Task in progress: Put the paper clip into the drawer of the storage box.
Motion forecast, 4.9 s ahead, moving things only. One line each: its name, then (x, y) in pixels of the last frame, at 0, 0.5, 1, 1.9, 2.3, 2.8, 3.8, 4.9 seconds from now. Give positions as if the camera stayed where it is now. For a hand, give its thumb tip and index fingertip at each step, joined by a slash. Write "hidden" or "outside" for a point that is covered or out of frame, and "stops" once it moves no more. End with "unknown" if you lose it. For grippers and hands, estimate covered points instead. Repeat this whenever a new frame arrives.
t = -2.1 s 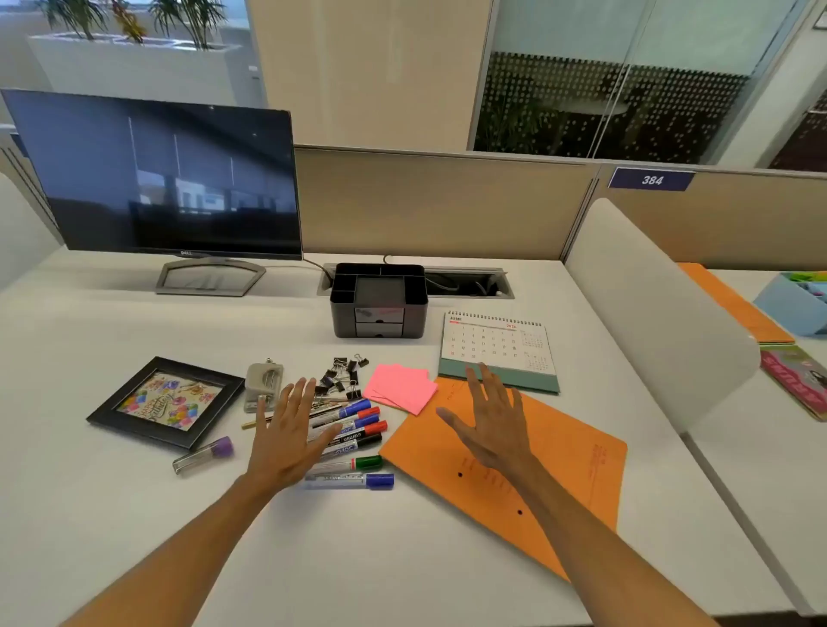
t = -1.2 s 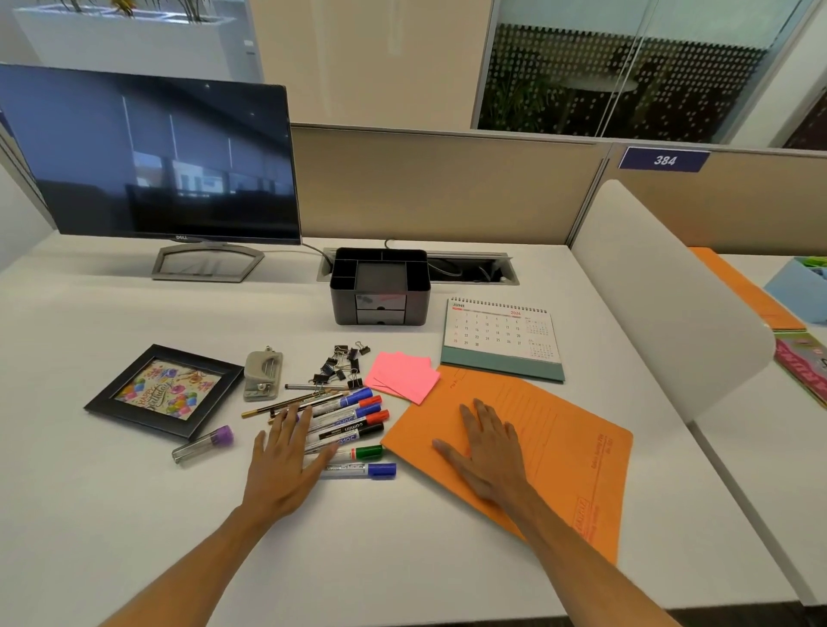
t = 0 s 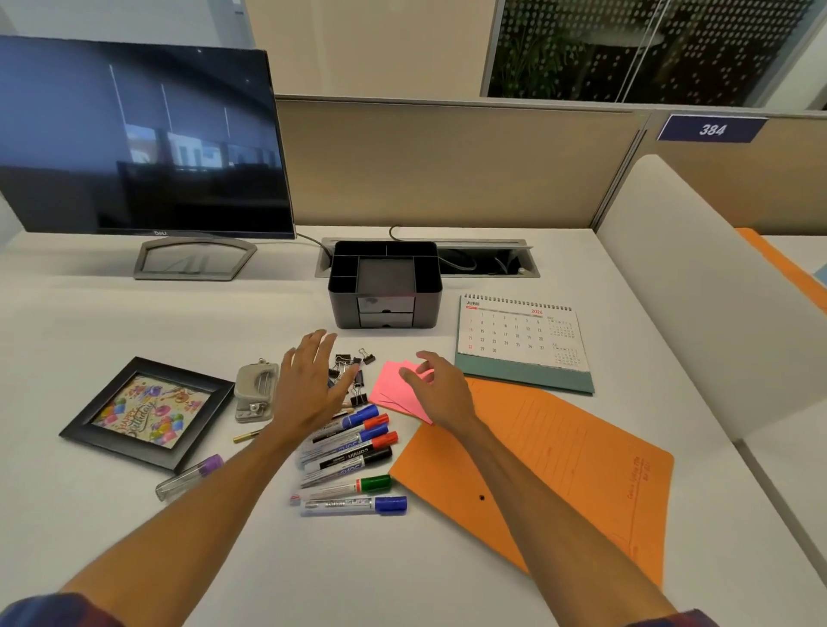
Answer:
clear plastic drawer: (386, 304) (386, 304) (386, 304) (388, 323) (394, 334) (390, 339) (352, 349) (339, 355)
left hand: (353, 364)/(332, 338) (360, 332)/(351, 297) (358, 327)/(368, 291) (348, 340)/(359, 295) (356, 355)/(352, 340) (360, 364)/(365, 363) (317, 379)/(323, 371) (292, 439)/(287, 412)
right hand: (402, 366)/(416, 352) (381, 333)/(390, 325) (377, 322)/(379, 315) (384, 332)/(391, 340) (392, 353)/(413, 353) (399, 348)/(414, 351) (373, 360)/(383, 360) (331, 401)/(333, 382)

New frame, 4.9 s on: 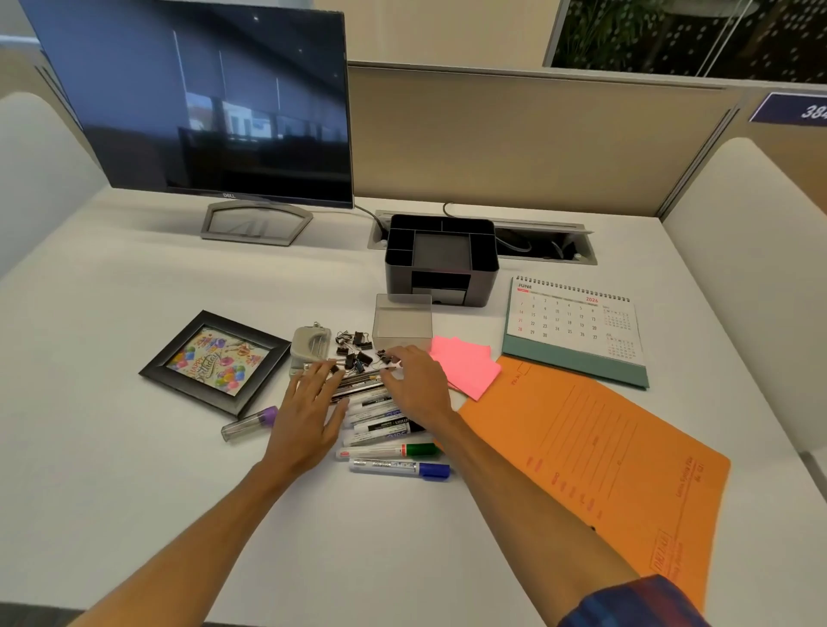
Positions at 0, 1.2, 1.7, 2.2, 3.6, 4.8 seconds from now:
black binder clip: (385, 357) (393, 310) (411, 331) stops
black binder clip: hidden (362, 363) (361, 362) (361, 363) (399, 333) (399, 333)
black binder clip: hidden hidden hidden hidden (361, 365) (403, 325)
left hand: (344, 399)/(340, 373) (330, 452)/(324, 411) stops
right hand: (382, 368)/(384, 350) (397, 302)/(397, 300) (350, 357)/(352, 348) (356, 366)/(358, 363) (356, 363)/(365, 360) (389, 314)/(402, 303)

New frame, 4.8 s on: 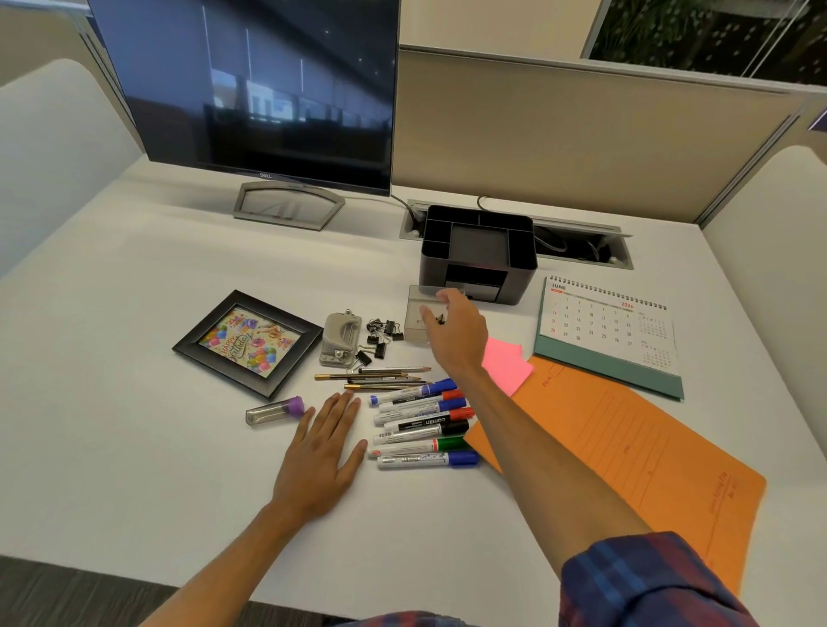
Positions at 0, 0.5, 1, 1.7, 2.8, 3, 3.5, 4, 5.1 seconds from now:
black binder clip: (380, 350) (380, 349) (394, 335) (432, 315) hidden hidden hidden hidden hidden
black binder clip: (364, 358) (364, 358) (364, 358) (364, 358) (404, 324) (432, 309) hidden hidden hidden
right hand: (425, 306)/(437, 295) (376, 353)/(378, 337) (385, 338)/(388, 330) (378, 346)/(377, 330) (399, 326)/(407, 318) (425, 309)/(434, 303) (401, 337)/(398, 323) (402, 353)/(400, 345) (394, 337)/(399, 332)

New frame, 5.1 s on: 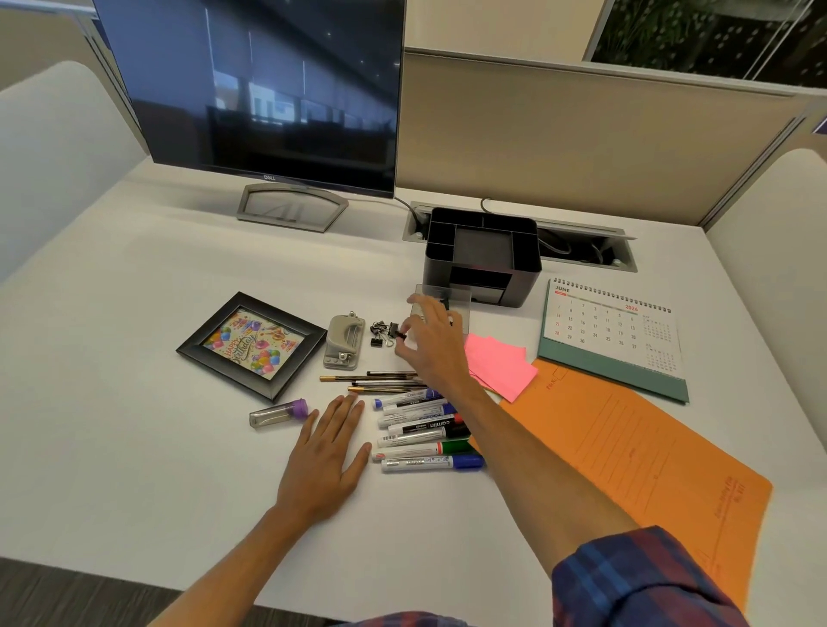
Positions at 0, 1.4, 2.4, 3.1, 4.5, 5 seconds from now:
black binder clip: (376, 343) (381, 351) (426, 300) hidden hidden hidden
black binder clip: (379, 328) (379, 328) (379, 328) (379, 328) (378, 338) (428, 303)
right hand: (398, 340)/(403, 335) (379, 353)/(382, 348) (418, 309)/(424, 292) (393, 333)/(398, 323) (377, 336)/(378, 330) (422, 298)/(433, 286)

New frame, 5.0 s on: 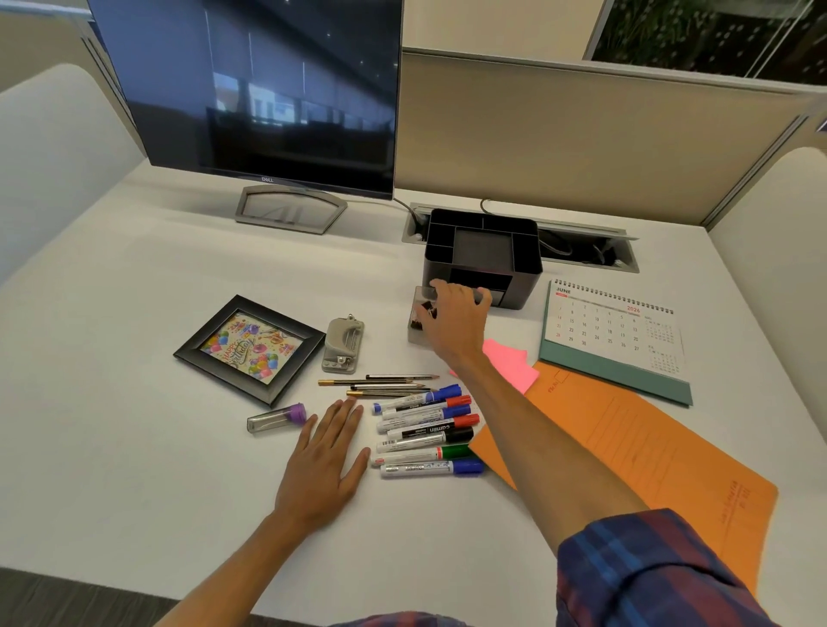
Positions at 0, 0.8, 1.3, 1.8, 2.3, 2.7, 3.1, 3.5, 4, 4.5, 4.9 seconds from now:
clear plastic drawer: (423, 317) (448, 323) (462, 316) (480, 299) (494, 298) (490, 296) (490, 294) (488, 289) (482, 280) stops
left hand: (365, 449)/(359, 405) (366, 448)/(358, 413) (394, 390)/(382, 367) (458, 346)/(434, 301) (478, 343)/(452, 301) (475, 340)/(449, 300) (474, 337)/(451, 296) (466, 324)/(451, 284) (454, 278)/(444, 246) (456, 269)/(446, 252) (439, 290)/(426, 257)
right hand: (422, 301)/(432, 288) (459, 337)/(463, 335) (471, 331)/(473, 332) (485, 320)/(489, 323) (500, 323)/(502, 326) (503, 318)/(502, 319) (501, 319)/(504, 320) (500, 306)/(509, 298) (500, 283)/(514, 265) (506, 273)/(518, 266) (496, 316)/(503, 315)

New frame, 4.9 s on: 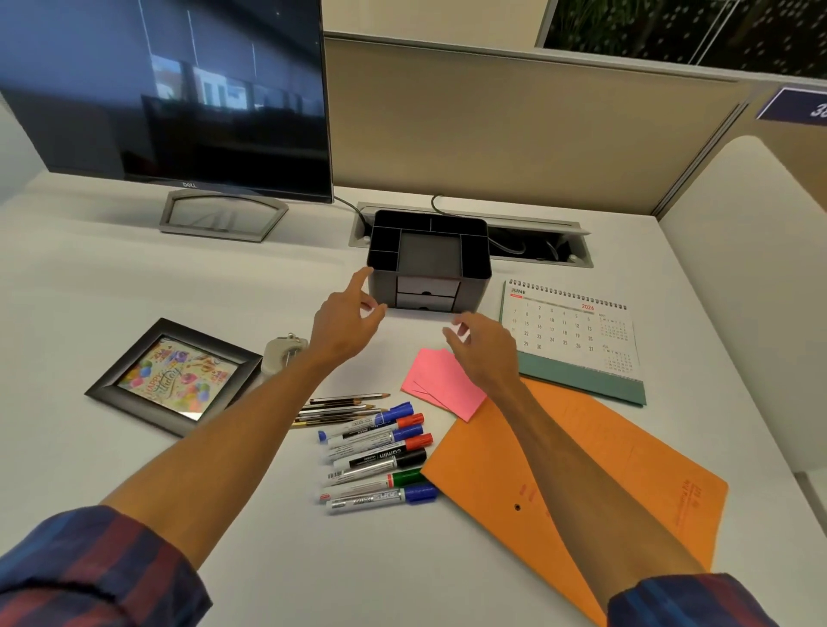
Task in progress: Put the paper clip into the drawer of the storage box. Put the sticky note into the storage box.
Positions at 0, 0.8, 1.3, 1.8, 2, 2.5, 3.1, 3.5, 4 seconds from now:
pink sticky note pad: (455, 387) (458, 384) (465, 384) (476, 311) (475, 271) (468, 219) (453, 228) stops
left hand: (383, 303)/(368, 267) (339, 420)/(327, 403) (316, 463)/(305, 440) (308, 472)/(293, 440) (308, 471)/(293, 433) stops
right hand: (446, 327)/(455, 323) (448, 398)/(476, 360) (461, 393)/(481, 369) (487, 325)/(493, 321) (501, 281)/(501, 274) (495, 212)/(495, 213) (483, 228)/(478, 207) (477, 243)/(481, 228) (492, 226)/(485, 218)

